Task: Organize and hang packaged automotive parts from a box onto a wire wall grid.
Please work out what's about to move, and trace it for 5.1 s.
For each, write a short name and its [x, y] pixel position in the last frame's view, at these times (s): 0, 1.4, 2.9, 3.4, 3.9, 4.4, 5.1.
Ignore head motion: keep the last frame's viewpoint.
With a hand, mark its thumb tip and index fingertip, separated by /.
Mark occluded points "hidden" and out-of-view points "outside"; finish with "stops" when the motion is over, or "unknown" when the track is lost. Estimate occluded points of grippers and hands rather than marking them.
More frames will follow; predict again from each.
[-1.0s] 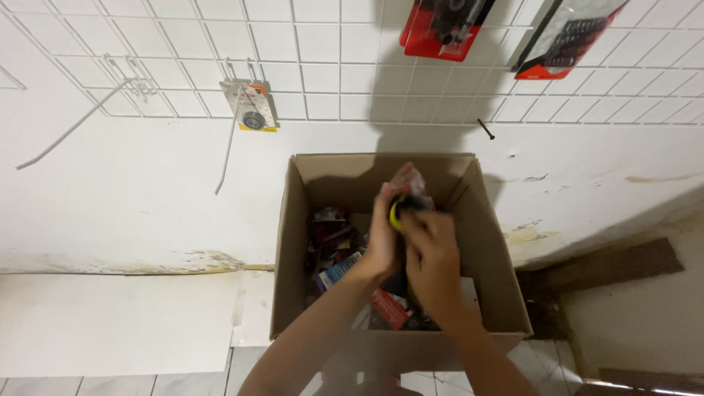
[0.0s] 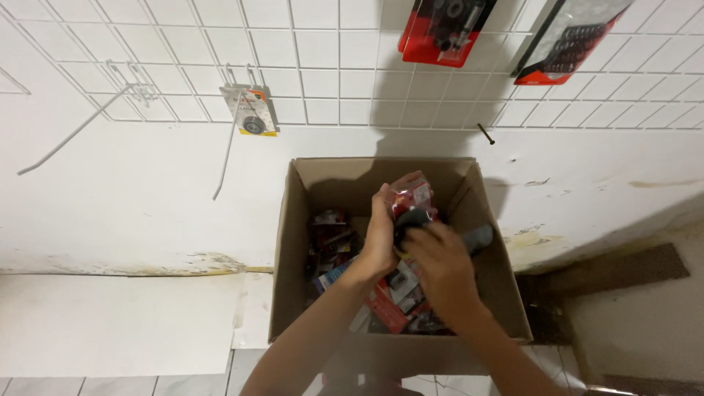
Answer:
dark gray and yellow cloth: [418, 229] [432, 222] [426, 222] [417, 223] [412, 222] [420, 218] [418, 223]
left hand: [384, 176]/[411, 170] [368, 178]/[402, 165] [400, 196]/[436, 183] [395, 192]/[431, 180] [399, 185]/[420, 175] [397, 191]/[429, 180] [405, 181]/[421, 174]
right hand: [419, 252]/[405, 244] [444, 252]/[427, 242] [443, 247]/[418, 222] [431, 248]/[404, 227] [430, 248]/[399, 224] [439, 241]/[412, 217] [424, 254]/[399, 227]

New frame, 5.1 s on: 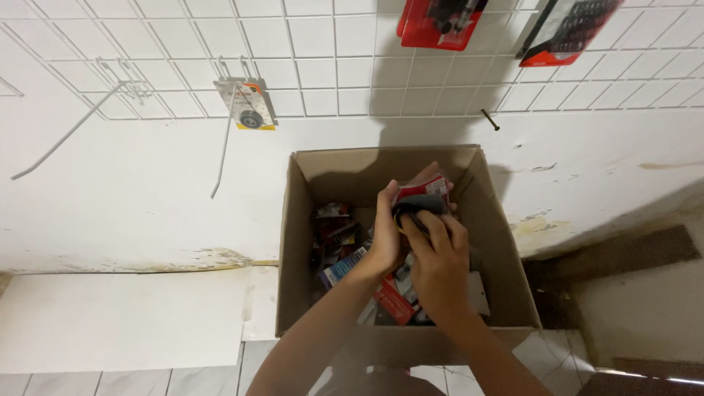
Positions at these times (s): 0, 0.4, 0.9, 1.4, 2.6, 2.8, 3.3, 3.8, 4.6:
stack of red blister packs: [424, 194] [421, 216] [427, 219] [411, 203] [401, 199] [399, 199] [397, 196] [395, 191] [387, 187]
dark gray and yellow cloth: [419, 212] [455, 199] [460, 207] [450, 218] [435, 228] [442, 229] [427, 223] [402, 197] [434, 236]
left hand: [404, 170]/[421, 162] [404, 173]/[417, 171] [403, 168]/[420, 172] [383, 164]/[423, 174] [359, 178]/[407, 163] [358, 181]/[404, 163] [359, 177]/[405, 167] [381, 173]/[408, 171] [331, 158]/[388, 147]
right hand: [426, 244]/[400, 217] [467, 220]/[449, 198] [481, 217]/[452, 201] [466, 230]/[440, 208] [440, 258]/[425, 235] [453, 256]/[436, 229] [429, 265]/[416, 233] [417, 218]/[397, 189] [451, 216]/[450, 197]

